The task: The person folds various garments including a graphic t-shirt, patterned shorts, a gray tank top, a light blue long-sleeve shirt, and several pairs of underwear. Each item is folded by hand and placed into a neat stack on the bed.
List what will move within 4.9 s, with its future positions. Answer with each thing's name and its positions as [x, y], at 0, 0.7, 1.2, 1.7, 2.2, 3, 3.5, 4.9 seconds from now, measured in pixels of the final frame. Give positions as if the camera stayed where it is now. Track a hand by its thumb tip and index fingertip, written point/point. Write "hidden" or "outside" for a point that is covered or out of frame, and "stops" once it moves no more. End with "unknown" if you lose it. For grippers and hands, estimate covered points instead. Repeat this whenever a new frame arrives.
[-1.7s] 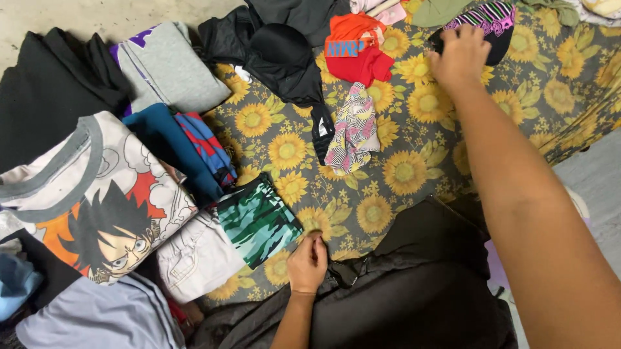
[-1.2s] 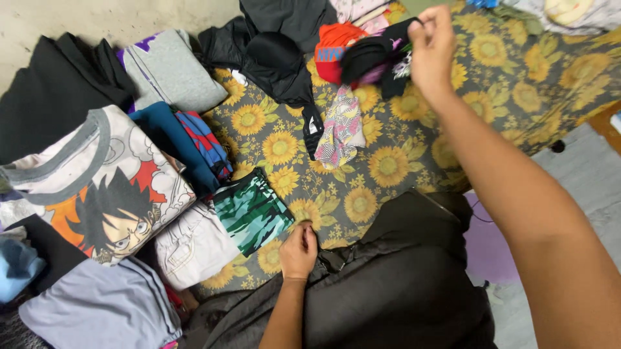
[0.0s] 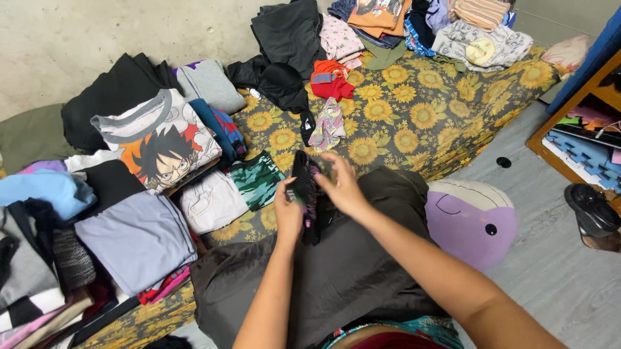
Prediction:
black underwear with pink floral print: [307, 194] [324, 209] [315, 212] [355, 184] [342, 193] [341, 179] [285, 122] [327, 183]
left hand: [301, 193]/[299, 181] [313, 201]/[313, 185] [281, 199]/[278, 191] [280, 199]/[286, 188] [314, 185]/[307, 169] [279, 172]/[273, 154] [243, 128]/[237, 117] [301, 196]/[300, 200]
right hand: [323, 176]/[323, 157] [318, 192]/[311, 173] [343, 166]/[342, 165] [355, 147]/[351, 145] [350, 140]/[352, 135] [366, 137]/[364, 133] [329, 93]/[329, 82] [356, 173]/[355, 168]

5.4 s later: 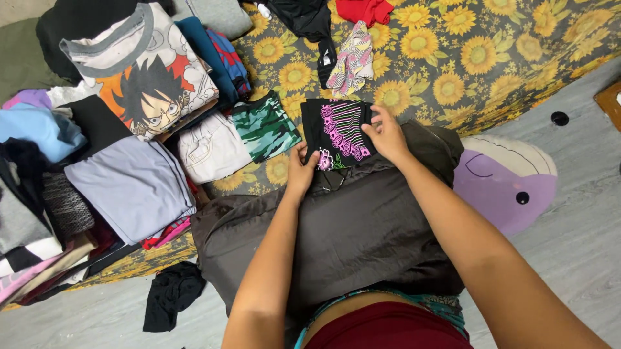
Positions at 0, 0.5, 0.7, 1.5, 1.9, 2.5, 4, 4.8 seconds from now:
black underwear with pink floral print: [338, 133] [339, 132] [340, 130] [335, 134] [333, 126] [342, 133] [344, 130] [266, 53]
left hand: [317, 153]/[307, 142] [304, 164]/[306, 155] [306, 168]/[305, 161] [308, 173]/[303, 179] [336, 159]/[333, 148] [328, 165]/[336, 148] [331, 142]/[330, 118] [262, 74]/[261, 54]
right hand: [364, 127]/[373, 107] [358, 110]/[368, 108] [366, 107]/[372, 107] [334, 141]/[332, 116] [349, 143]/[333, 118] [380, 152]/[355, 138] [353, 127]/[356, 115] [351, 120]/[353, 118]

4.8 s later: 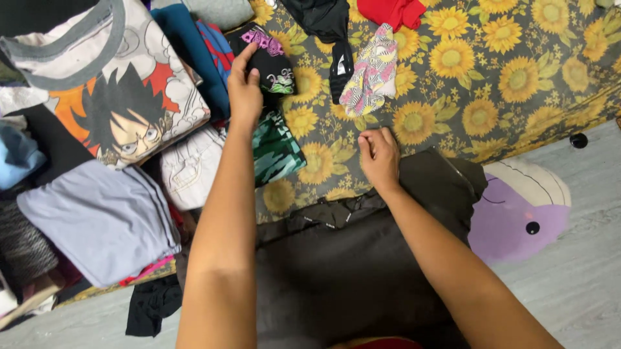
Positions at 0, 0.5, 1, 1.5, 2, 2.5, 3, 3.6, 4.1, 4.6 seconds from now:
black underwear with pink floral print: [266, 60] [269, 72] [258, 78] stops
pink and yellow patterned underwear: [372, 73] [372, 73] [372, 73] [373, 75] [348, 123] [316, 148] [335, 206] [338, 213] [344, 191] [345, 180]
left hand: [258, 73]/[257, 48] [273, 96]/[273, 65] [340, 98]/[325, 84] [353, 100]/[350, 91] [327, 79]/[353, 59] [201, 80]/[205, 60] [161, 143]/[140, 108] [180, 173]/[163, 172] [204, 154]/[189, 157] [255, 211]/[257, 203]
right hand: [361, 138]/[364, 136] [358, 139]/[361, 139] [358, 139]/[361, 139] [356, 140]/[358, 138] [372, 116]/[391, 96] [417, 130]/[408, 106] [490, 157]/[492, 137] [474, 187]/[470, 165] [486, 115]/[489, 107] [454, 152]/[451, 151]

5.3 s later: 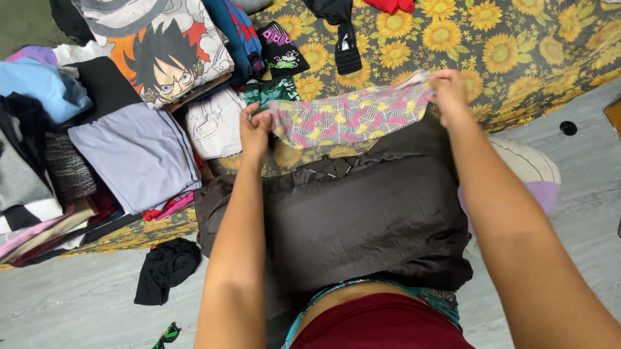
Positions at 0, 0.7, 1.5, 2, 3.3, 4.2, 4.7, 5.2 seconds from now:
pink and yellow patterned underwear: [349, 116] [350, 113] [346, 123] [309, 32] [327, 37] [338, 115] [341, 109] [315, 57]
left hand: [268, 116]/[261, 108] [285, 133]/[280, 118] [328, 136]/[329, 136] [297, 44]/[276, 23] [297, 71]/[299, 51] [303, 148]/[292, 130] [294, 144]/[292, 134] [297, 146]/[296, 139]
right hand: [431, 81]/[432, 77] [335, 130]/[334, 105] [337, 122]/[337, 107] [345, 40]/[334, 15] [371, 54]/[363, 37] [357, 114]/[372, 96] [352, 110]/[351, 109] [326, 50]/[316, 40]

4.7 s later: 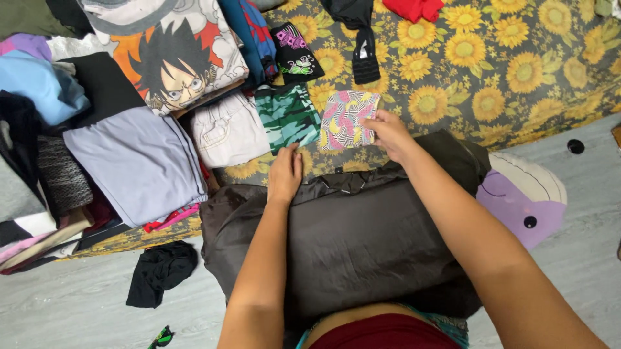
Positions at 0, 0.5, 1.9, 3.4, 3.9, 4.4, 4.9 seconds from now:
pink and yellow patterned underwear: [349, 120] [328, 66] [295, 59] stops
orange and pink boxer briefs: hidden outside outside [395, 109] [362, 138] [353, 66] [350, 140]
left hand: [298, 155]/[296, 145] [301, 157]/[300, 149] [301, 161]/[301, 154] [325, 153]/[307, 130] [273, 133]/[277, 123] [257, 104]/[262, 84] [308, 196]/[310, 185]
right hand: [361, 121]/[360, 119] [339, 58]/[329, 45] [367, 8]/outside [370, 44]/[380, 31] [423, 69]/[432, 58] [449, 41]/[453, 34] [416, 154]/[415, 149]

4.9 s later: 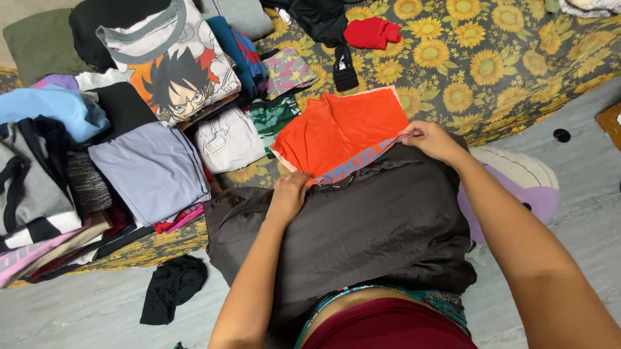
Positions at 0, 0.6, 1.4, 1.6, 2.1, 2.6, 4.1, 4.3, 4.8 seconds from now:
orange and pink boxer briefs: [342, 134] [342, 127] [335, 119] [340, 119] [339, 115] [353, 104] [338, 124] [336, 126] [334, 127]
left hand: [308, 186]/[310, 176] [291, 148]/[293, 150] [294, 155]/[272, 153] [295, 158]/[279, 154] [292, 143]/[280, 136] [379, 116]/[371, 90] [317, 131]/[334, 124] [321, 137]/[332, 133] [323, 156]/[323, 150]
right hand: [403, 142]/[402, 138] [393, 103]/[392, 101] [336, 140]/[333, 118] [360, 126]/[362, 103] [371, 117]/[376, 98] [390, 106]/[393, 95] [342, 131]/[345, 106] [346, 131]/[340, 113] [330, 165]/[321, 132]

